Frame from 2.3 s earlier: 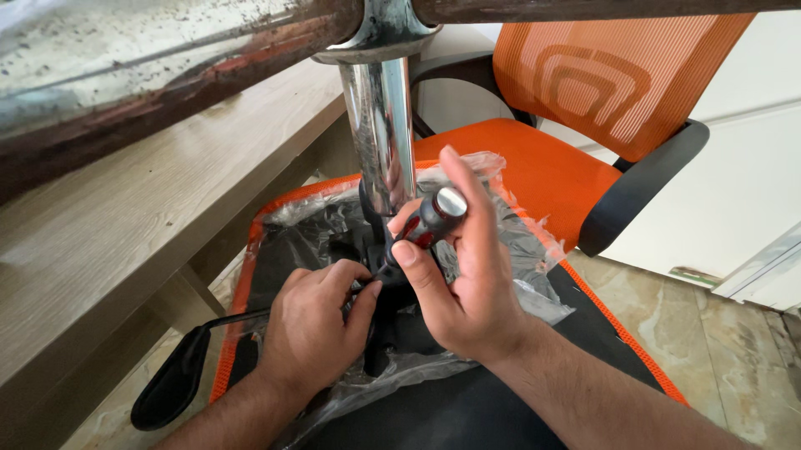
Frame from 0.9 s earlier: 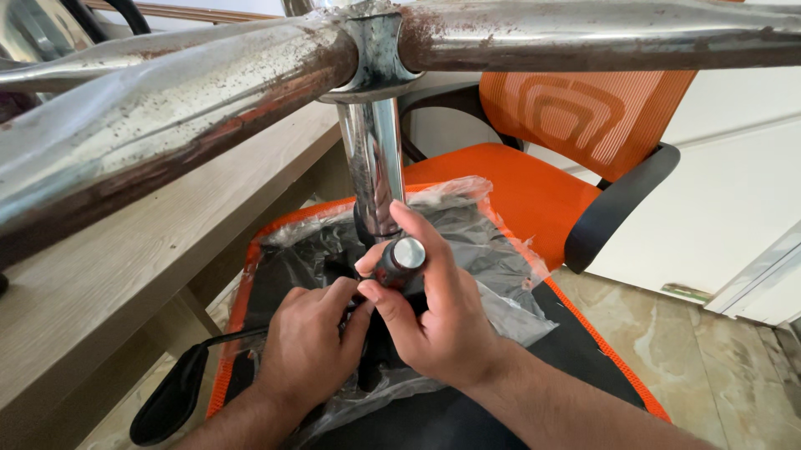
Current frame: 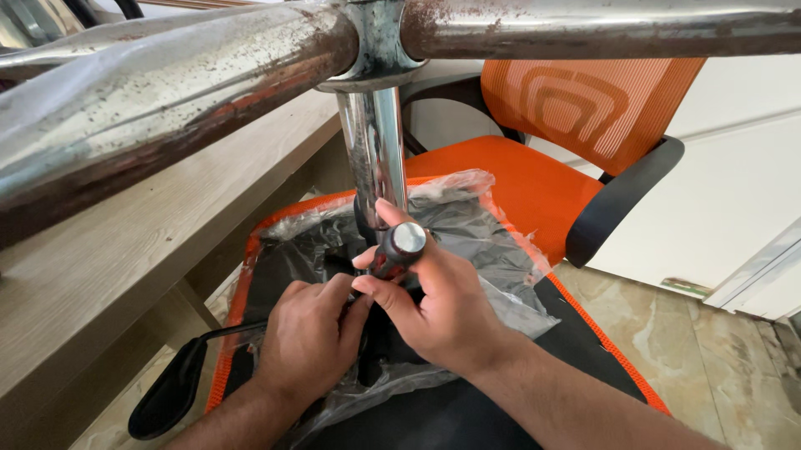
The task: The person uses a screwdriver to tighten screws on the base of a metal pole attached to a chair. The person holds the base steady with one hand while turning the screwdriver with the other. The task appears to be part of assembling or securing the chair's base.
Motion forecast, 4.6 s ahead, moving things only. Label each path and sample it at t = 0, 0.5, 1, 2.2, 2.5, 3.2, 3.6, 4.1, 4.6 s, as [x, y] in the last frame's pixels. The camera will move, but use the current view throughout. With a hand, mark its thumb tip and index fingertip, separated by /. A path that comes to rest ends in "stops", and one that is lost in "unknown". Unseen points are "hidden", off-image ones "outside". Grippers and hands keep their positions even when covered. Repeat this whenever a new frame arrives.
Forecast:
red and black screwdriver: [390, 259] [386, 245] [374, 267] [394, 263] [398, 269] [407, 267] [401, 261] [389, 265] [385, 264]
left hand: [368, 298]/[353, 303] [371, 302]/[359, 296] [367, 307]/[358, 296] [372, 306]/[360, 298] [371, 303]/[368, 294] stops
right hand: [362, 287]/[378, 209] [373, 275]/[380, 220] [371, 291]/[366, 248] [366, 291]/[388, 242] [368, 293]/[383, 236] [377, 281]/[384, 255] [370, 287]/[383, 234] [368, 289]/[381, 248] [367, 288]/[377, 244]

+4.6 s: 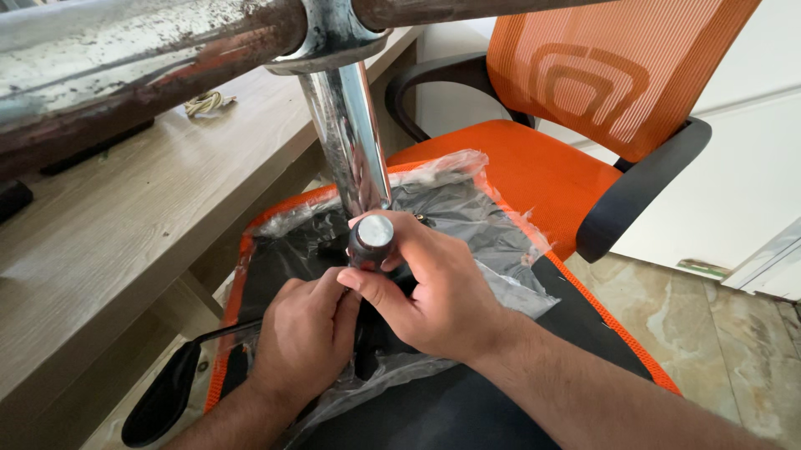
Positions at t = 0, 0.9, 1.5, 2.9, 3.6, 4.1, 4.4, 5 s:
red and black screwdriver: [365, 254] [334, 266] [342, 271] [347, 280] [356, 249] [346, 256] [344, 259] [349, 265]
right hand: [347, 279]/[357, 233] [336, 296]/[339, 231] [342, 295]/[330, 239] [331, 304]/[335, 261] [343, 279]/[349, 247] [348, 286]/[334, 207] [341, 295]/[332, 220] [349, 295]/[338, 226]

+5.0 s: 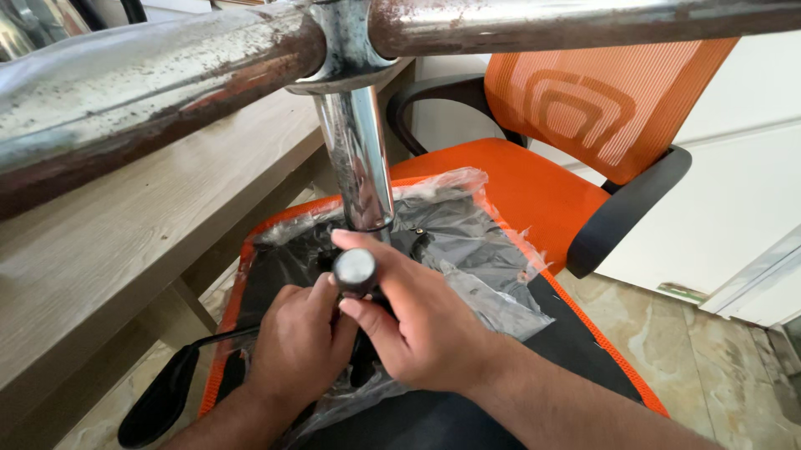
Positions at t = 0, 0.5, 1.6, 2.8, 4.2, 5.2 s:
red and black screwdriver: [355, 276] [356, 272] [370, 263] [363, 263] [379, 244] [370, 247]
right hand: [354, 305]/[347, 238] [345, 302]/[349, 273] [354, 292]/[358, 255] [349, 296]/[359, 277] [366, 275]/[364, 221] [350, 280]/[359, 253]

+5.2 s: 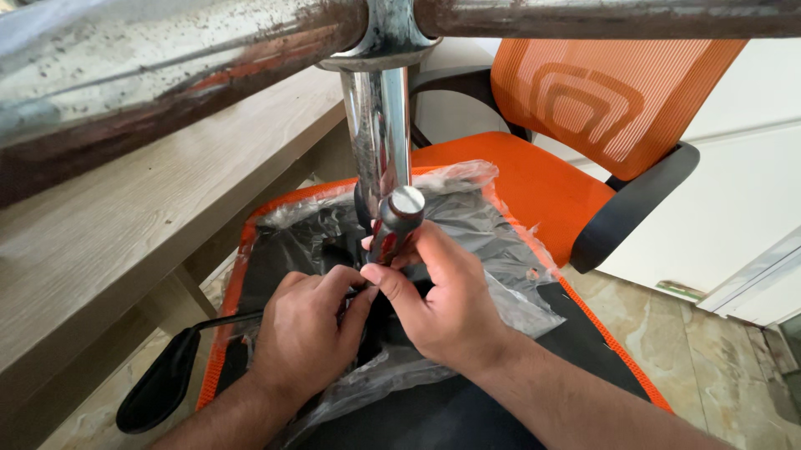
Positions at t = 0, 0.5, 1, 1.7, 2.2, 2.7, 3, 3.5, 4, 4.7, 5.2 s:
red and black screwdriver: [389, 236] [388, 252] [382, 264] [376, 251] [375, 256] [366, 255] [372, 253] [388, 244] [372, 249] [370, 237] [369, 242]
right hand: [367, 269]/[377, 242] [365, 282]/[373, 239] [363, 290]/[355, 250] [357, 285]/[371, 255] [362, 289]/[362, 262] [359, 289]/[364, 261] [366, 286]/[359, 261] [377, 278]/[374, 233] [373, 280]/[376, 256] [368, 275]/[365, 235] [364, 285]/[366, 257]

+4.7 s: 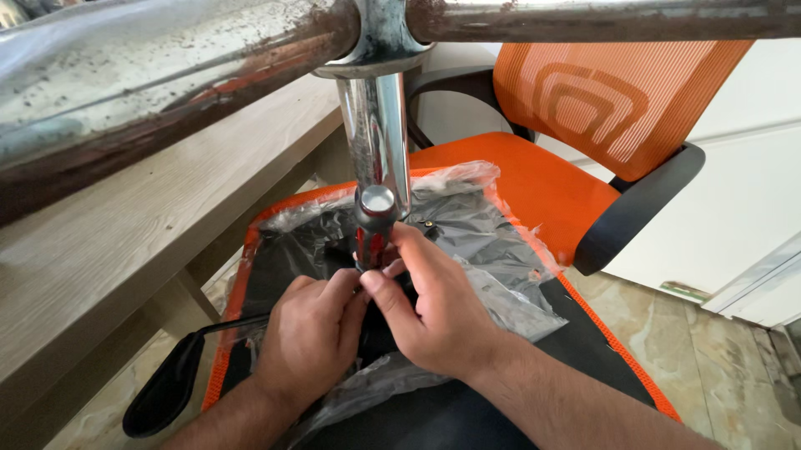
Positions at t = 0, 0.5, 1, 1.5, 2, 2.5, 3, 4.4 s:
red and black screwdriver: [370, 239] [370, 243] [363, 252] [373, 255] [366, 255] [361, 263] [378, 251] [391, 233]
right hand: [369, 276]/[366, 236] [364, 286]/[367, 259] [359, 288]/[363, 263] [359, 290]/[371, 263] [361, 291]/[364, 268] [354, 300]/[360, 261] [369, 284]/[365, 257] [377, 271]/[383, 248]

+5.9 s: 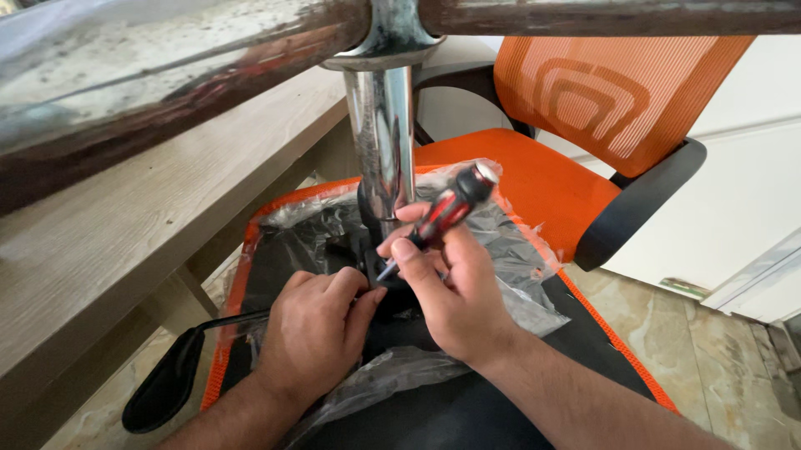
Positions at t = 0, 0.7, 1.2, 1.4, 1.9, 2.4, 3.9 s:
red and black screwdriver: [438, 220] [411, 234] [380, 271] [398, 247] [402, 242] [384, 267] [511, 220]
left hand: [382, 294]/[363, 298] [375, 301]/[356, 296] [377, 307]/[355, 311] [374, 305]/[354, 308] [376, 303]/[360, 298] [375, 300]/[369, 285] [297, 268]/[286, 268]
right hand: [402, 250]/[400, 221] [381, 269]/[385, 238] [355, 306]/[358, 262] [366, 286]/[377, 249] [370, 279]/[380, 242] [359, 296]/[365, 272] [541, 181]/[556, 179]

